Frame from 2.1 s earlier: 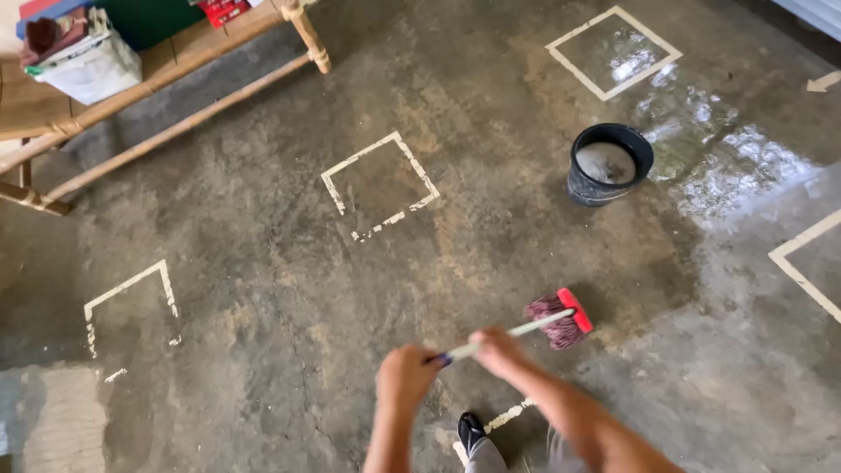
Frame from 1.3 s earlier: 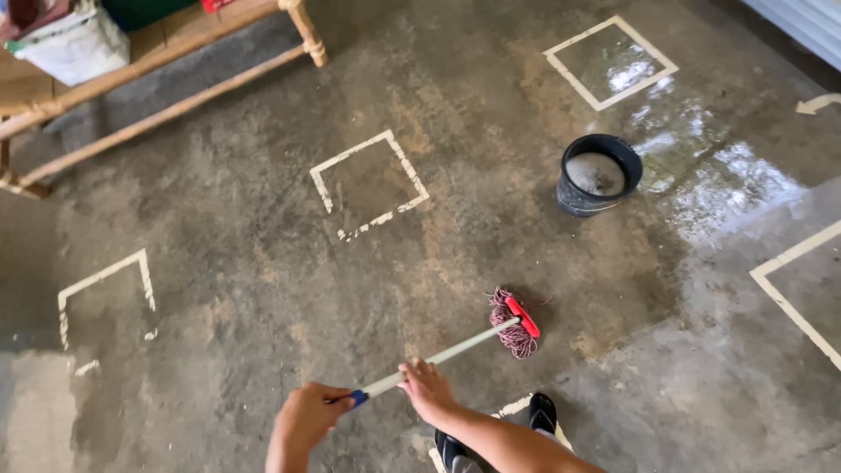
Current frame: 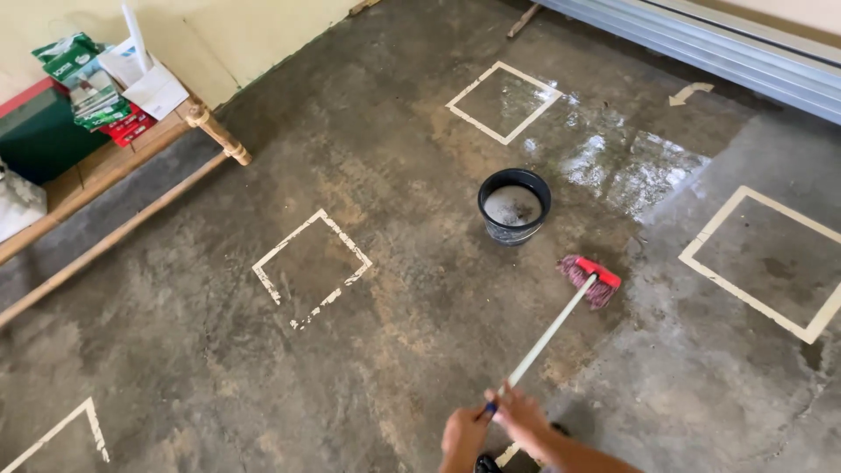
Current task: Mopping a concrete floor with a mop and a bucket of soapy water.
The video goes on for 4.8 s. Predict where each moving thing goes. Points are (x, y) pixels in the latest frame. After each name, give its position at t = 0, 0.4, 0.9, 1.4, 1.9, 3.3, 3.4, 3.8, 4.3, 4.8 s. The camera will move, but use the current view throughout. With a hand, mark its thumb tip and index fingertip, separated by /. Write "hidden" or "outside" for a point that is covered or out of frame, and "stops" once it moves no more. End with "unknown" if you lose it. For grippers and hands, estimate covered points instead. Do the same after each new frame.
string mop with red head and white handle: (553, 330) (611, 291) (629, 268) (558, 333) (678, 235) (520, 174) (522, 159) (525, 135) (513, 142) (523, 151)
black plastic bucket: (514, 205) (514, 205) (514, 205) (514, 205) (514, 205) (538, 207) (537, 213) (529, 209) (550, 233) (562, 261)
left hand: (492, 410)/(485, 408) (566, 357)/(559, 357) (574, 340)/(567, 336) (495, 444)/(484, 439) (664, 309)/(653, 313) (528, 170)/(524, 175) (527, 152)/(522, 154) (530, 123)/(524, 134) (520, 130)/(512, 137) (528, 137)/(523, 142)
right hand: (499, 414)/(487, 390) (566, 373)/(563, 339) (619, 339)/(606, 292) (524, 386)/(515, 379) (658, 297)/(649, 271) (545, 227)/(547, 221) (546, 238)/(549, 228) (543, 232)/(540, 229) (567, 257)/(563, 256) (585, 286)/(582, 287)

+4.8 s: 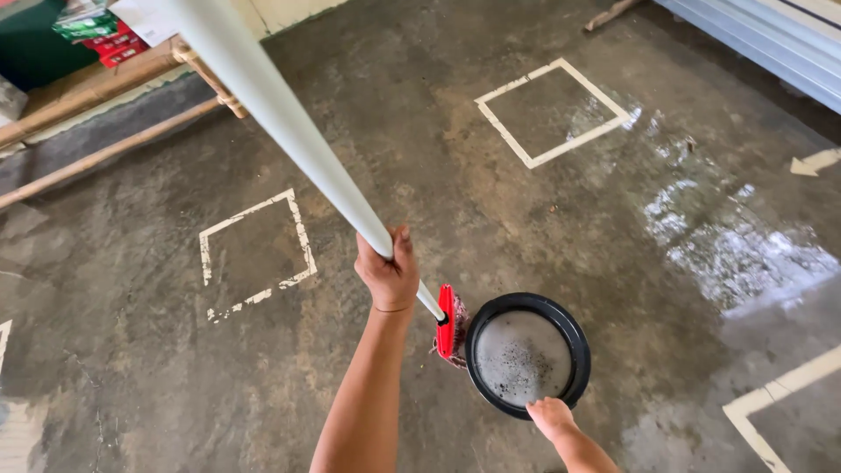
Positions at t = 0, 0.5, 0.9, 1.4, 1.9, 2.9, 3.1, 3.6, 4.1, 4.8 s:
string mop with red head and white handle: (386, 250) (365, 281) (429, 240) (628, 261) (611, 315) (617, 306) (607, 301) (715, 207) (595, 310) (617, 241)
black plastic bucket: (527, 356) (554, 379) stops
left hand: (402, 227)/(391, 233) (385, 258)/(376, 268) (461, 203)/(443, 219) (709, 269)/(653, 269) (599, 368)/(573, 359) (577, 372)/(563, 372) (577, 370)/(563, 375) (564, 360)/(554, 382) (556, 376)/(554, 391) (582, 344)/(567, 333)
right hand: (536, 413)/(534, 411) outside (555, 443)/(574, 400) (581, 298)/(576, 279) (582, 337)/(581, 335) (606, 327)/(600, 312) (597, 327)/(592, 311) (700, 260)/(672, 234) (595, 327)/(579, 315) (618, 267)/(591, 263)

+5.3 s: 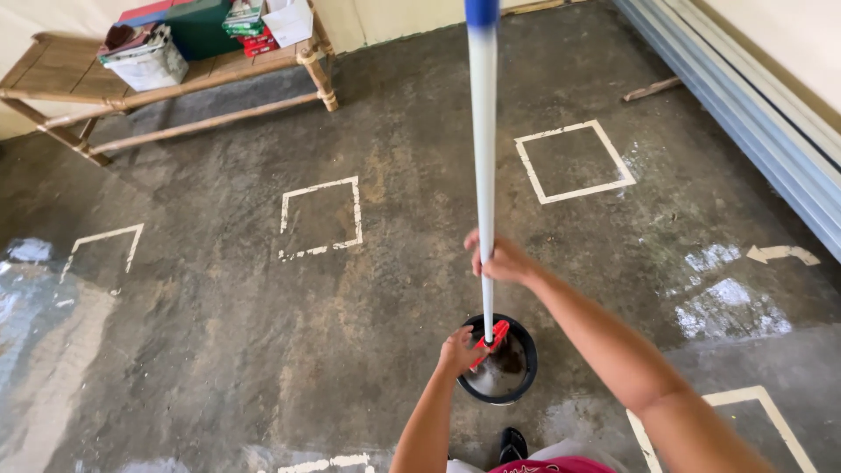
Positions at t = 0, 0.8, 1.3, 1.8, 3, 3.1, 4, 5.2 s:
string mop with red head and white handle: (486, 252) (452, 213) (424, 201) (431, 195) (396, 213) (389, 220) (353, 232) (375, 221)
left hand: (488, 348)/(470, 325) (494, 308)/(487, 305) (493, 279)/(489, 282) (500, 275)/(494, 281) (497, 275)/(497, 281) (492, 274)/(493, 280) (480, 271)/(485, 277) (488, 271)/(492, 279)
right hand: (486, 265)/(468, 249) (501, 341)/(501, 333) (492, 335)/(489, 330) (508, 305)/(516, 302) (484, 303)/(470, 313) (477, 310)/(470, 315) (512, 322)/(487, 328) (512, 315)/(491, 307)

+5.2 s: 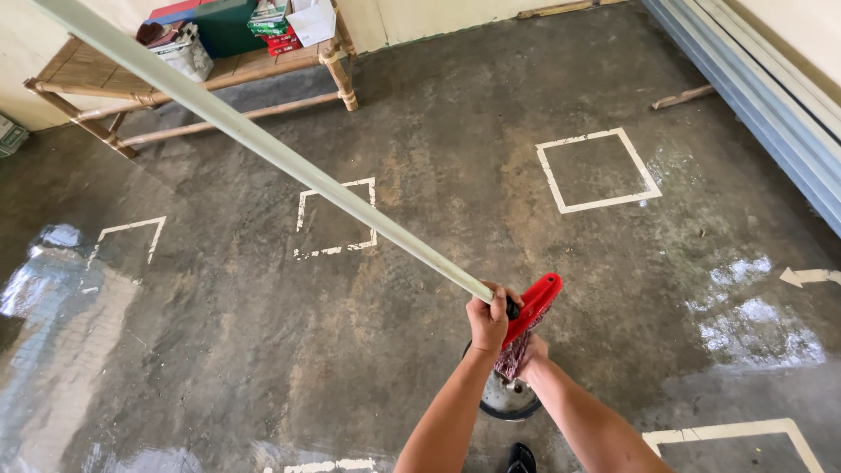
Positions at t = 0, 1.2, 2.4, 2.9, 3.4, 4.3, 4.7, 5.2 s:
string mop with red head and white handle: (388, 229) (403, 219) (442, 373) (500, 424) (648, 442) (663, 434) (528, 462) (725, 430)
left hand: (500, 286)/(504, 294) (496, 283)/(496, 290) (164, 404)/(240, 321) (390, 440)/(394, 456) outside (607, 443)/(608, 448) outside (675, 464)/(677, 458)
right hand: (525, 328)/(503, 319) (501, 322)/(492, 319) (423, 375)/(418, 373) (445, 436)/(446, 429) (593, 456)/(598, 438) (606, 431)/(611, 431) outside (662, 434)/(656, 430)

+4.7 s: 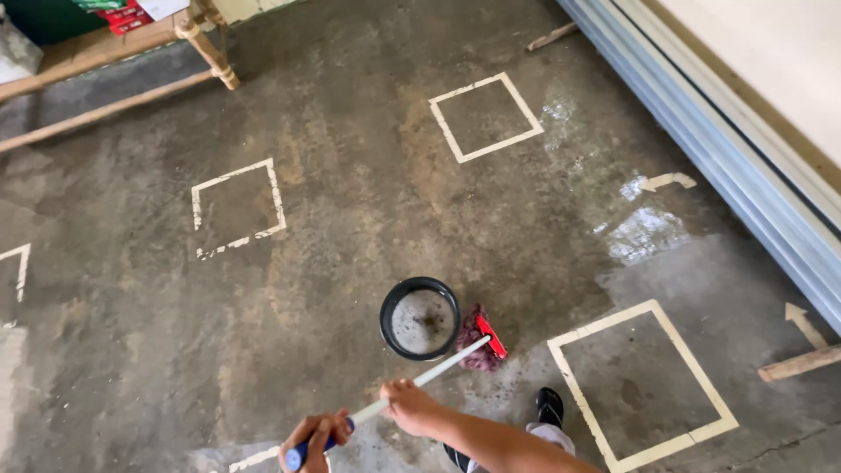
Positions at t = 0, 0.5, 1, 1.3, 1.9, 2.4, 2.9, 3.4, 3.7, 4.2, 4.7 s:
string mop with red head and white handle: (439, 369) (594, 303) (523, 302) (596, 270) (549, 293) (667, 255) (550, 281) (662, 273) (552, 272) (630, 262) (602, 264)
left hand: (335, 417)/(348, 416) (550, 336)/(551, 331) (459, 363)/(443, 335) (551, 298)/(540, 292) (485, 307)/(486, 296) (620, 289)/(611, 286) (496, 308)/(490, 296) (607, 314)/(605, 307) (490, 306)/(488, 297) (578, 292)/(575, 287) (545, 298)/(541, 293)
right hand: (385, 408)/(388, 404) (558, 324)/(553, 322) (481, 332)/(481, 330) (556, 291)/(557, 291) (491, 313)/(498, 308) (610, 284)/(615, 267) (498, 306)/(501, 304) (610, 302)/(609, 289) (493, 304)/(494, 298) (585, 294)/(584, 275) (546, 302)/(549, 287)

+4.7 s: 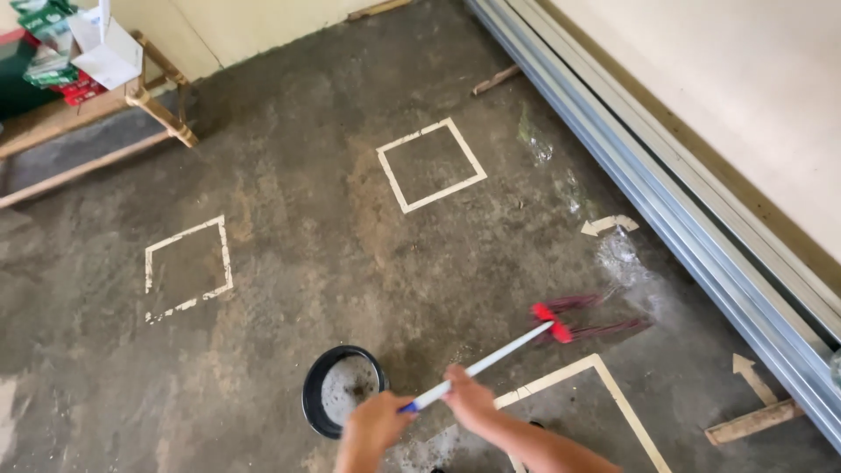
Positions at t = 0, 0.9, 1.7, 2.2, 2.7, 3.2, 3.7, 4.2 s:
string mop with red head and white handle: (489, 360) (602, 311) (620, 314) (572, 317) (659, 280) (677, 290) (631, 308) (663, 306)
left hand: (413, 417)/(415, 406) (548, 363)/(545, 356) (560, 372)/(555, 364) (501, 359)/(501, 347) (602, 323)/(601, 312) (616, 325)/(614, 314) (563, 350)/(564, 339) (592, 364)/(587, 350)
right hand: (444, 396)/(448, 378) (558, 350)/(562, 330) (575, 348)/(570, 340) (513, 348)/(519, 342) (601, 318)/(602, 308) (621, 328)/(615, 318) (577, 345)/(574, 335) (609, 347)/(604, 343)

